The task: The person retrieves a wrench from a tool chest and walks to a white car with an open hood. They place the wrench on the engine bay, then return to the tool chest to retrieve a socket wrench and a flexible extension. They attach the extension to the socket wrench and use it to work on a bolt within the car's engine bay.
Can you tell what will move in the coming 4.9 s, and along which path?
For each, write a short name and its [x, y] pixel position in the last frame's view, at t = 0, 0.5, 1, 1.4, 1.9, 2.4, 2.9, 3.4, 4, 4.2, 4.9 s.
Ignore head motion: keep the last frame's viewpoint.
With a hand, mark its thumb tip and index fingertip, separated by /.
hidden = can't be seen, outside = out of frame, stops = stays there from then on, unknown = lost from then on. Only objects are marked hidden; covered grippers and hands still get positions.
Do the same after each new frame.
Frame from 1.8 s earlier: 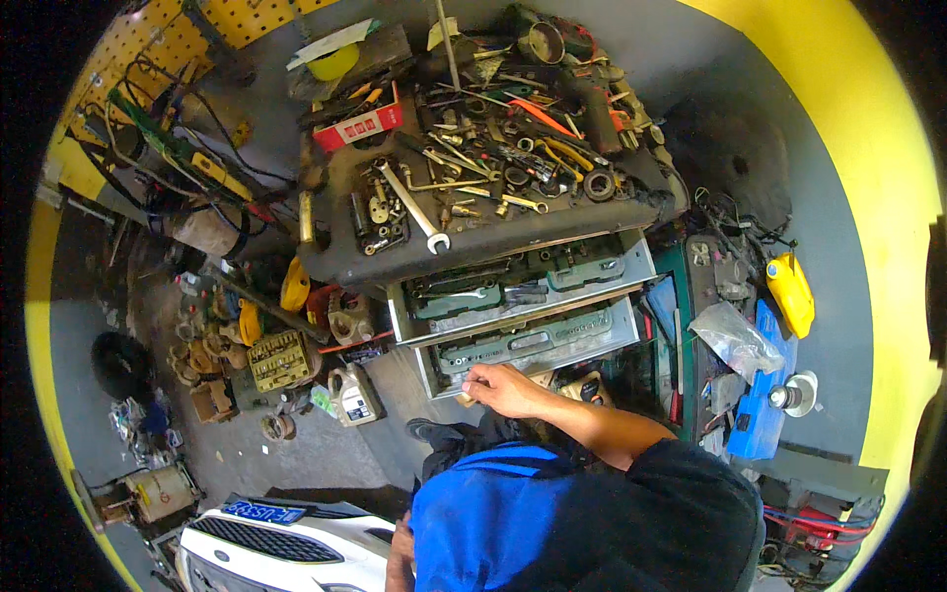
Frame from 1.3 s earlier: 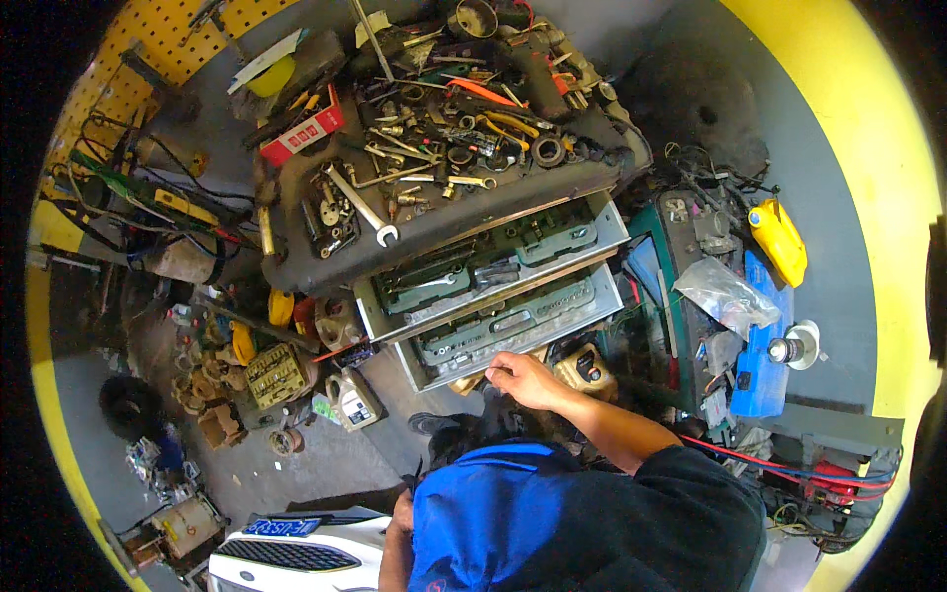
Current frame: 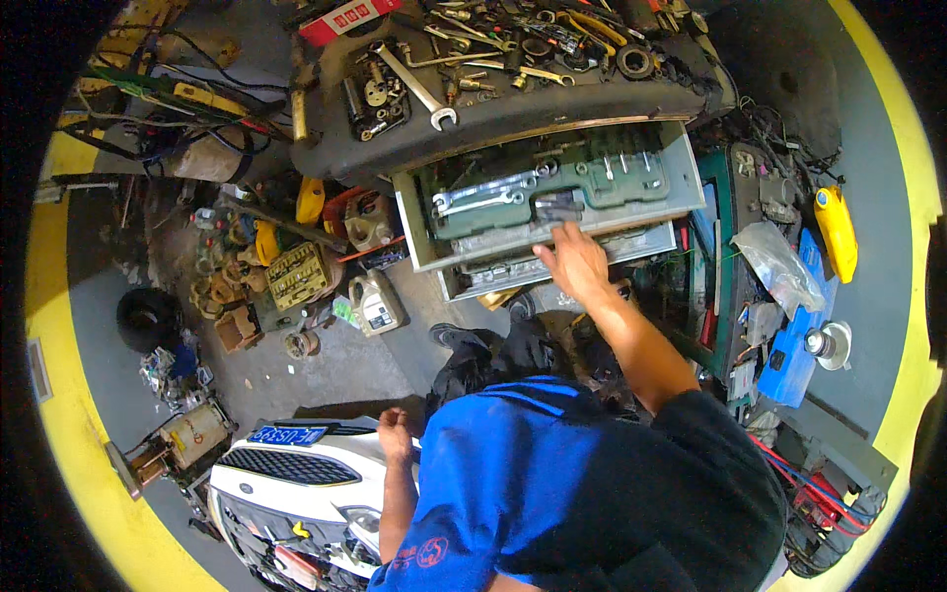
grey drawer with green wrench tray: [547, 192] [552, 233] [555, 234] [555, 234] [553, 225] [542, 174] [542, 174] [530, 159] [544, 155] stops
grey drawer with green socket tray: [540, 266] [540, 266] [540, 266] [540, 266] [540, 266] [540, 266] [540, 266] [540, 266] [540, 266] [540, 266] [515, 241]
chrome deep socket: hidden [598, 239] [590, 228] [584, 220] [566, 299] [481, 277] hidden hidden hidden hidden hidden
left hand: [403, 413]/[404, 414] [446, 331]/[446, 334] [429, 392]/[435, 388] [469, 364]/[473, 365] [466, 333]/[477, 340] [448, 264]/[481, 261] [390, 375]/[408, 380] [431, 463]/[431, 463] [412, 454]/[416, 459] [408, 456]/[413, 460] [404, 437]/[403, 435]
right hand: [541, 250]/[557, 239] [560, 327]/[576, 313] [595, 226]/[599, 214] [598, 229]/[599, 225] [569, 318]/[563, 315] [487, 297]/[490, 291] [528, 244]/[527, 243] [539, 176]/[538, 173] [520, 290]/[519, 296] [517, 288]/[519, 289] [517, 209]/[515, 208]

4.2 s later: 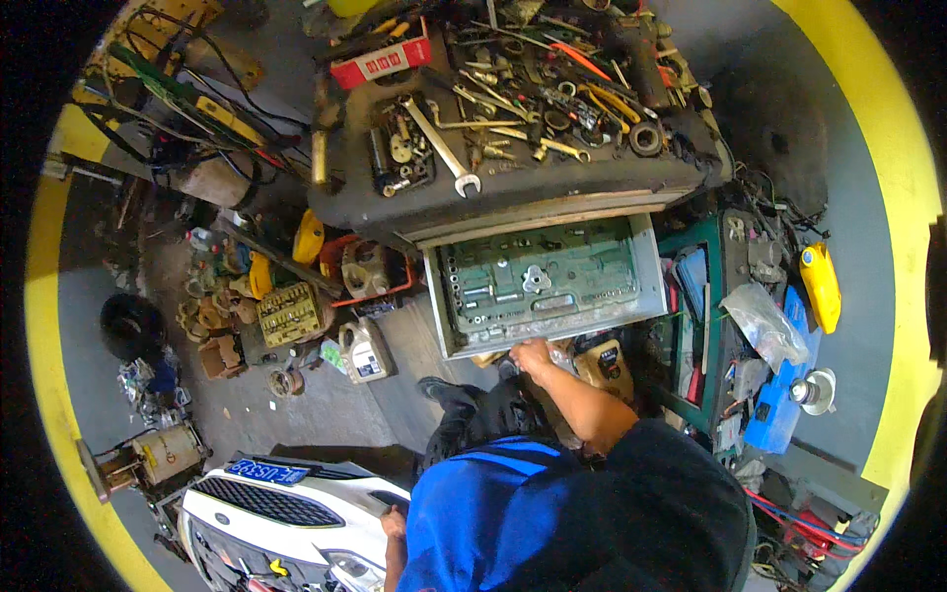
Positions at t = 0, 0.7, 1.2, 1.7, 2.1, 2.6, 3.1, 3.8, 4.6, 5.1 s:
chrome deep socket: hidden hidden hidden hidden hidden outside outside outside [307, 582] [246, 516]
black-handled ratchet wrench: hidden hidden [263, 580] [263, 580] [263, 580] [255, 571] [245, 576] outside [296, 576] [225, 502]
left hand: [395, 505]/[399, 509] [394, 486]/[392, 485] [427, 544]/[425, 543] [345, 575]/[339, 559] outside outside outside [332, 588]/outside [307, 570]/[298, 566] [251, 507]/[254, 502]
right hand: [512, 348]/[513, 349] [513, 271]/[511, 268] [439, 367]/[442, 365] [359, 567]/[355, 565] [297, 561]/[302, 562] [258, 570]/[248, 553] [250, 569]/[243, 562] [302, 590]/[311, 581] [294, 562]/[306, 557] [229, 496]/[239, 494]

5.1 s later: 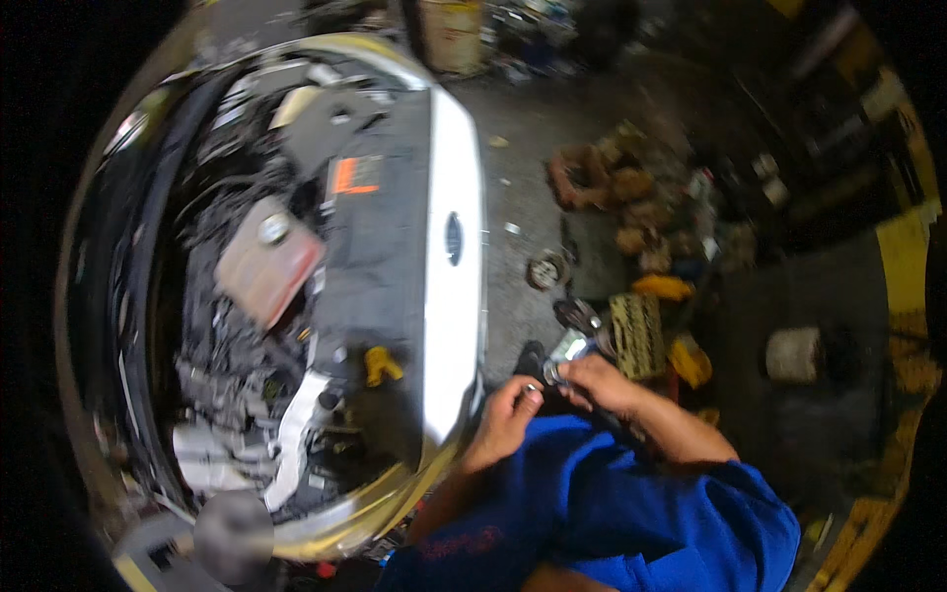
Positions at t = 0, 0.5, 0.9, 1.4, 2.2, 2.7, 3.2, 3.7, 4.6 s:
chrome deep socket: [528, 392] [591, 235] [579, 119] [567, 111] [581, 192] [591, 193] hidden hidden hidden
black-handled ratchet wrench: [570, 382] [702, 300] [649, 169] [646, 140] hidden hidden hidden hidden [617, 162]
left hand: [536, 396]/[537, 391] [609, 239]/[603, 235] [574, 113]/[587, 117] [560, 103]/[571, 111] [585, 195]/[584, 194] [596, 193]/[592, 194] [585, 184]/[583, 189] [589, 186]/[587, 190] [559, 195]/[556, 199]
right hand: [562, 367]/[566, 392] [682, 310]/[688, 317] [641, 184]/[644, 190] [644, 147]/[648, 152] [631, 257]/[638, 256] [631, 252]/[634, 252] [632, 252]/[635, 253] [633, 252]/[637, 253] [615, 172]/[626, 177]

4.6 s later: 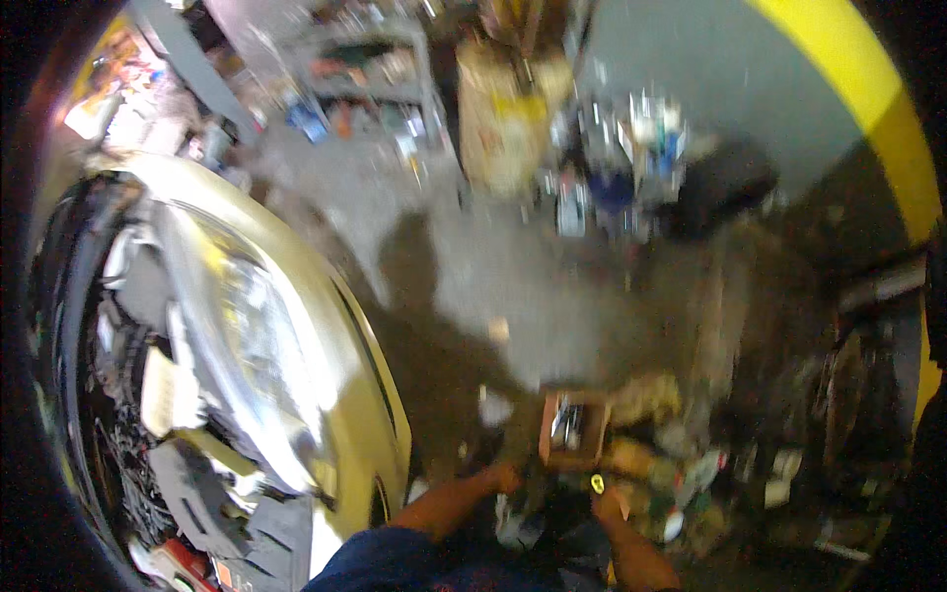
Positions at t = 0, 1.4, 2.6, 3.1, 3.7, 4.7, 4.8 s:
black-handled ratchet wrench: [599, 487] [494, 120] [430, 24] [363, 25] [331, 60] [318, 15] [327, 8]
spanner with oil filter cap attached: hidden hidden [411, 34] [388, 11] [365, 49] outside outside
left hand: [513, 477]/[509, 472] [331, 147]/[334, 154] [289, 67]/[292, 71] [335, 9]/[340, 11] outside outside outside
right hand: [590, 493]/[603, 495] [485, 125]/[504, 131] [418, 30]/[426, 30] [359, 23]/[371, 26] [325, 58]/[337, 63] [313, 16]/[323, 20] [322, 9]/[331, 12]

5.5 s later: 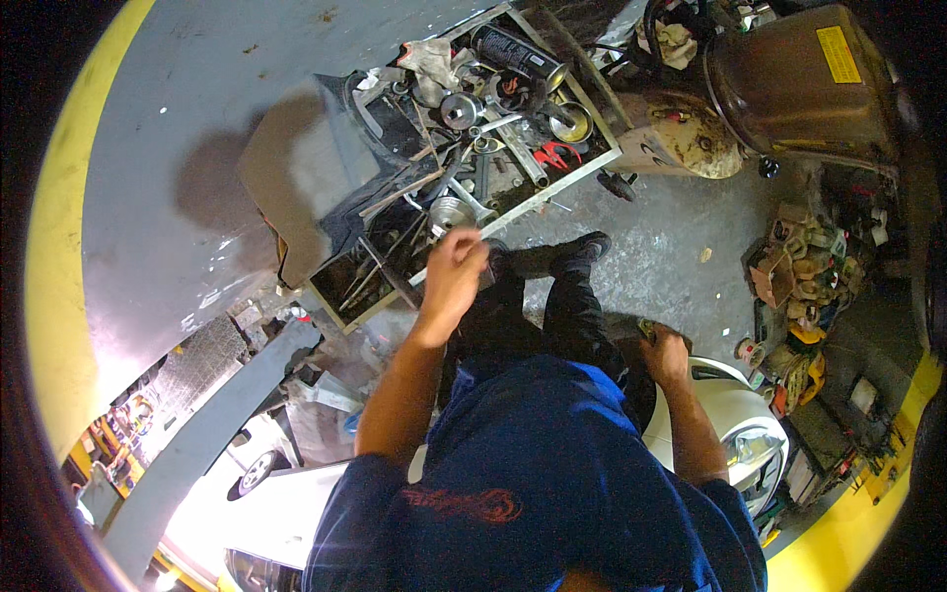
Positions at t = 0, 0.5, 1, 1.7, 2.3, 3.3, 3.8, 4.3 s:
black-handled ratchet wrench: [650, 333] [668, 341] [668, 342] [662, 317] [649, 370] [677, 343] [727, 371] [786, 385]
silver combination spanner: [469, 200] [503, 134] [506, 134] [510, 135] [510, 135] hidden hidden hidden
silver oil filter cap socket: [450, 218] [472, 140] [510, 95] [511, 98] [511, 98] hidden hidden hidden
black spray can: [518, 56] [518, 56] [518, 56] [518, 56] [473, 60] hidden hidden hidden
left hand: [485, 248]/[482, 240] [488, 175]/[478, 168] [517, 130]/[508, 115] [551, 221]/[545, 191] [487, 144]/[465, 117] [507, 287]/[503, 281] [683, 209]/[671, 198] [794, 253]/[790, 250]
right hand: [642, 341]/[652, 333] [662, 353]/[669, 343] [662, 353]/[671, 344] [656, 325]/[665, 323] [638, 375]/[647, 378] [670, 347]/[668, 350] [728, 366]/[723, 365] [791, 375]/[787, 374]

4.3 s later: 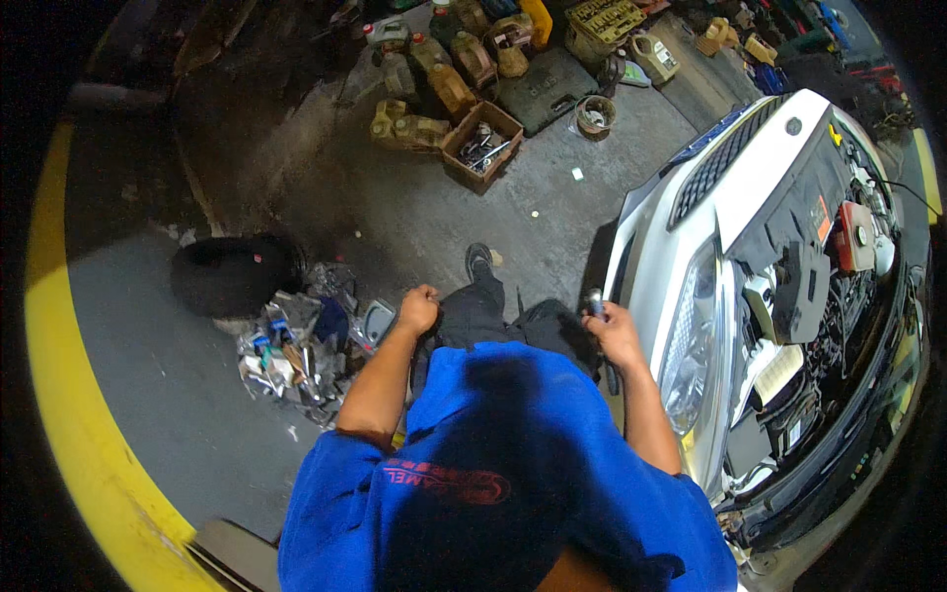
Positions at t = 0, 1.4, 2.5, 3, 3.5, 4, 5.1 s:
black-handled ratchet wrench: [602, 329] [749, 101] [807, 56] [799, 18] outside outside outside
left hand: [428, 299]/[430, 292] [555, 23]/[562, 30] outside outside outside unknown
right hand: [587, 320]/[588, 319] [746, 88]/[740, 88] [805, 51]/[803, 52] [793, 10]/[791, 10] outside outside outside

